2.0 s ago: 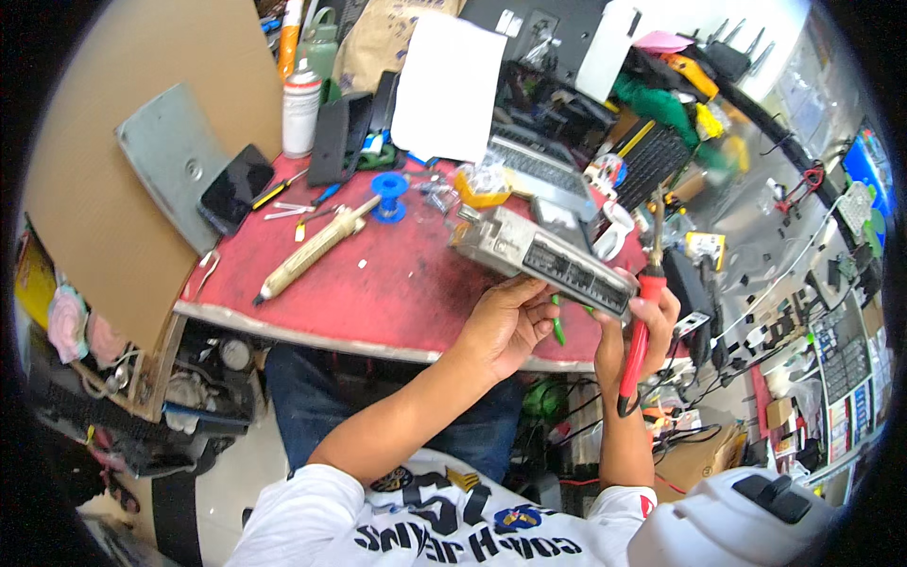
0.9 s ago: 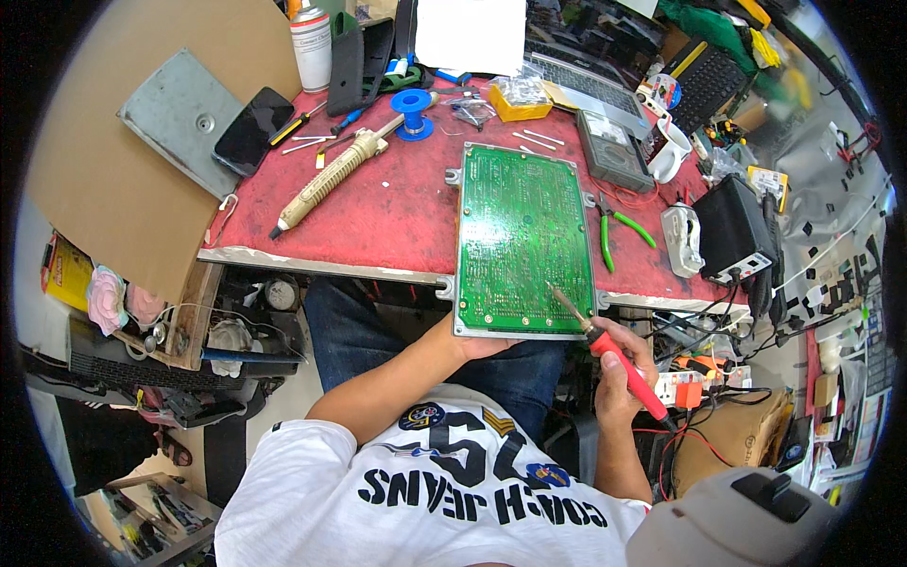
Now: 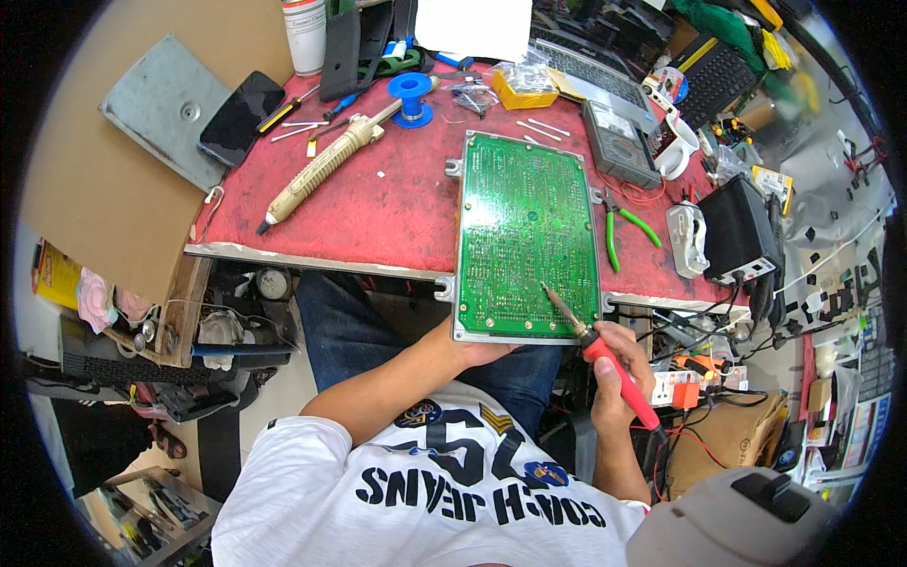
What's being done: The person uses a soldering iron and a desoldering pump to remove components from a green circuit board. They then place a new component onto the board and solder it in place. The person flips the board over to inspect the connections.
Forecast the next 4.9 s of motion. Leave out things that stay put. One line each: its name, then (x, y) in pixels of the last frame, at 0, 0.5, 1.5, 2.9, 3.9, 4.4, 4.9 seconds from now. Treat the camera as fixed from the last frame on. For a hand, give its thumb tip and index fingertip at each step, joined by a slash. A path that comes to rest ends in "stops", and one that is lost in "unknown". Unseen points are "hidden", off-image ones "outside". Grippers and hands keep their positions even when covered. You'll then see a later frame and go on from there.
green circuit board in metal frame: (526, 237) (526, 236) (527, 235) (526, 235) (524, 235) (525, 204) (535, 196)
red-handled soldering iron: (601, 352) (601, 351) (598, 350) (598, 351) (598, 346) (601, 305) (599, 293)
left hand: (506, 269)/(543, 272) (510, 276)/(539, 277) (509, 266)/(545, 266) (507, 265)/(543, 264) (482, 290)/(507, 286) (413, 247)/(432, 254) (475, 85)/(466, 84)
right hand: (599, 360)/(604, 333) (603, 358)/(605, 332) (596, 358)/(601, 333) (595, 359)/(601, 332) (559, 380)/(585, 348) (557, 310)/(579, 310) (549, 313)/(581, 302)

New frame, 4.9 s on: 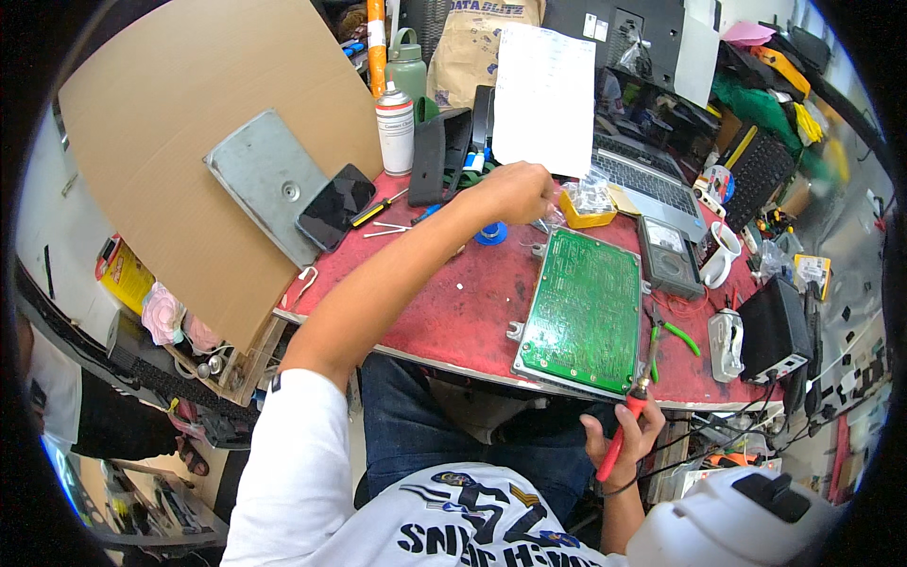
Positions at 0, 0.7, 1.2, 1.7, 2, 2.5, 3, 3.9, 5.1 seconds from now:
red-handled soldering iron: (636, 400) (654, 402) (691, 403) (696, 412) (677, 448) (670, 402) (646, 389) (644, 391) (703, 379)
beige desoldering pump: (415, 263) (413, 260) (369, 228) (515, 463) (539, 482) (507, 342) (564, 239) (623, 225) (526, 451)
left hand: (543, 206)/(535, 204) (415, 262)/(391, 252) (360, 267)/(365, 252) (503, 464)/(502, 450) (552, 482)/(539, 475) (454, 368)/(515, 348) (553, 157)/(612, 211) (642, 180)/(647, 194) (515, 465)/(522, 441)
right hand: (590, 416)/(619, 408) (630, 416)/(648, 397) (667, 419)/(683, 396) (685, 473)/(686, 433) (644, 495)/(660, 470) (662, 403)/(671, 378) (638, 389)/(645, 372) (635, 390)/(642, 373) (726, 425)/(703, 387)

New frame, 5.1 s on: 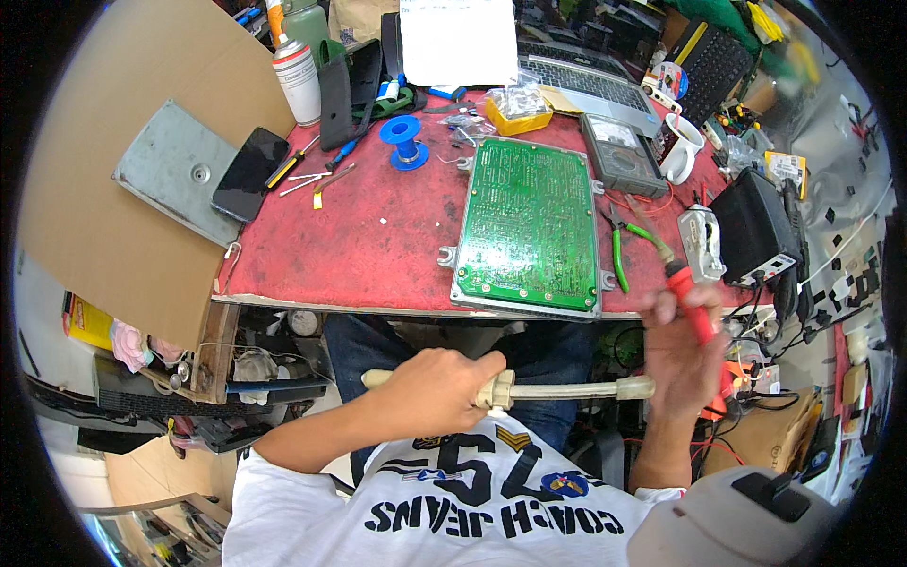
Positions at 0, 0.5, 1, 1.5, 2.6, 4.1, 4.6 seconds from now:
red-handled soldering iron: (683, 286) (653, 310) (642, 322) (611, 313) (607, 314) (630, 317) (663, 291)
beige desoldering pump: (493, 390) (508, 390) (514, 395) (518, 92) (565, 107) (511, 401) (449, 143)
left hand: (486, 406)/(488, 378) (549, 428)/(518, 381) (522, 408)/(532, 383) (477, 17)/(545, 47) (596, 73)/(592, 97) (512, 411)/(524, 384) (440, 161)/(438, 129)
right hand: (719, 342)/(685, 296) (658, 351)/(646, 315) (685, 363)/(648, 307) (603, 313)/(607, 292) (597, 314)/(602, 296) (651, 364)/(628, 328) (664, 304)/(666, 273)

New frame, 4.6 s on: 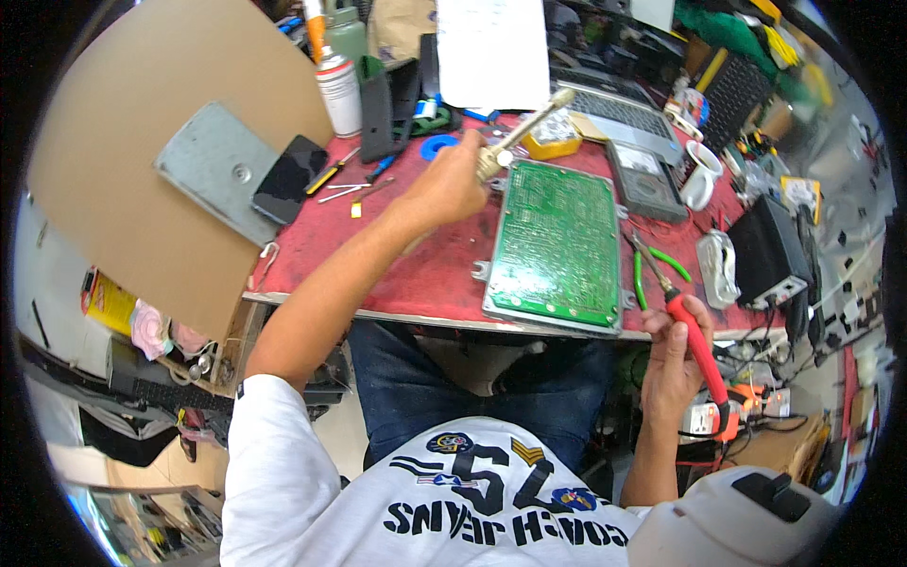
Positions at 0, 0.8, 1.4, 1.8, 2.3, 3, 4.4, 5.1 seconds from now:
red-handled soldering iron: (680, 312) (643, 316) (640, 314) (638, 315) (639, 316) (640, 317) (675, 346) (704, 307)
beige desoldering pump: (485, 164) (546, 226) (558, 235) (560, 237) (564, 239) (489, 148) (579, 141) (504, 387)
blue spool of solder wire: (439, 149) (486, 190) (485, 195) (485, 195) (486, 195) hidden (480, 195) (480, 195)
left hand: (476, 181)/(475, 151) (547, 259)/(539, 252) (553, 258)/(542, 250) (552, 261)/(544, 251) (557, 259)/(546, 253) (541, 131)/(539, 148) (596, 107)/(593, 129) (486, 396)/(494, 369)
right hand: (680, 324)/(683, 296) (640, 317)/(639, 300) (637, 316)/(637, 300) (636, 318)/(638, 300) (636, 320)/(638, 302) (639, 319)/(639, 300) (677, 357)/(680, 331) (707, 338)/(702, 306)

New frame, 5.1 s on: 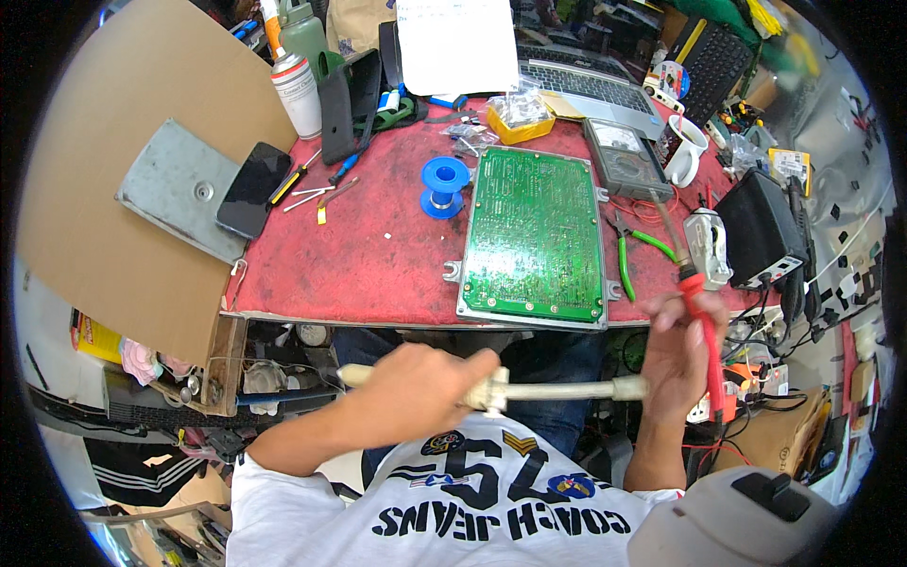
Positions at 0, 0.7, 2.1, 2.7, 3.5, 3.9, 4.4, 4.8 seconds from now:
red-handled soldering iron: (694, 295) (739, 350) (626, 304) (625, 304) (622, 305) (629, 295) stops
beige desoldering pump: (486, 388) (530, 422) (501, 209) (543, 216) (548, 221) (550, 222) (532, 208) (465, 186)
blue spool of solder wire: (444, 187) (444, 187) (445, 176) (457, 184) (461, 183) (461, 183) (452, 179) (438, 158)
left hand: (469, 399)/(474, 371) (538, 445)/(525, 409) (503, 244)/(507, 202) (534, 239)/(539, 201) (533, 244)/(538, 209) (524, 240)/(537, 214) (523, 233)/(527, 195) (482, 221)/(475, 190)
right hand: (699, 329)/(692, 293) (731, 409)/(731, 364) (636, 308)/(625, 287) (633, 309)/(625, 287) (632, 309)/(626, 287) (633, 297)/(624, 281) stops

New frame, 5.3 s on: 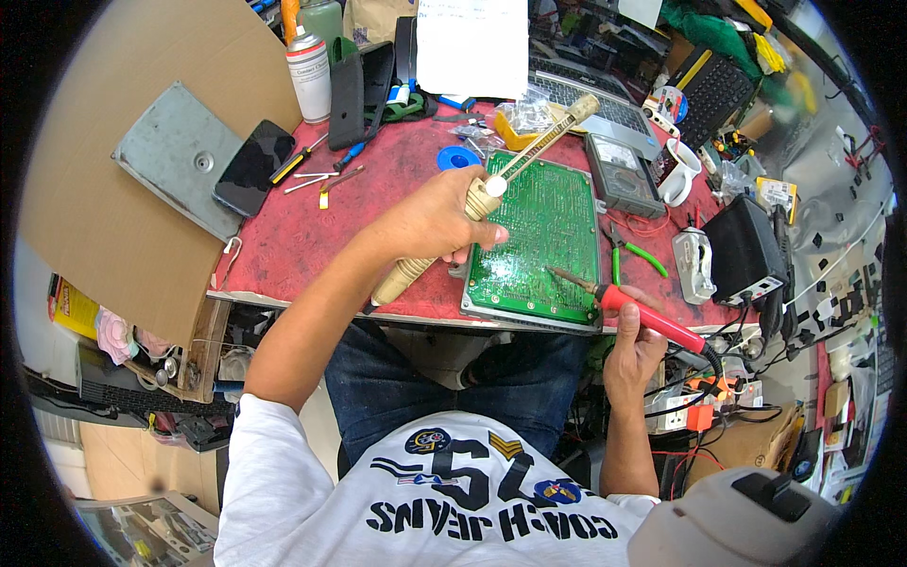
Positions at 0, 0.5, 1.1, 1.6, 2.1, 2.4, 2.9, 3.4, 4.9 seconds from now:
green circuit board in metal frame: (533, 238) (540, 237) (552, 250) (552, 250) (552, 250) (552, 250) (552, 250) (535, 236) (522, 235)
red-handled soldering iron: (624, 303) (623, 309) (622, 308) (620, 308) (615, 310) (659, 333) (644, 319) (640, 297) (796, 256)
beige desoldering pump: (479, 198) (484, 206) (565, 121) (575, 122) (584, 129) (573, 128) (419, 192) (435, 298) (396, 292)
left hand: (507, 238)/(495, 206) (514, 246)/(502, 216) (585, 47)/(594, 83) (612, 102)/(596, 111) (618, 115)/(601, 119) (600, 112)/(590, 118) (481, 196)/(443, 183) (479, 313)/(460, 288) (426, 299)/(414, 286)
right hand: (628, 304)/(624, 288) (624, 304)/(620, 290) (624, 307)/(618, 291) (623, 308)/(617, 291) (621, 310)/(617, 294) (671, 342)/(663, 318) (663, 325)/(650, 305) (674, 316)/(650, 289) (804, 253)/(795, 266)

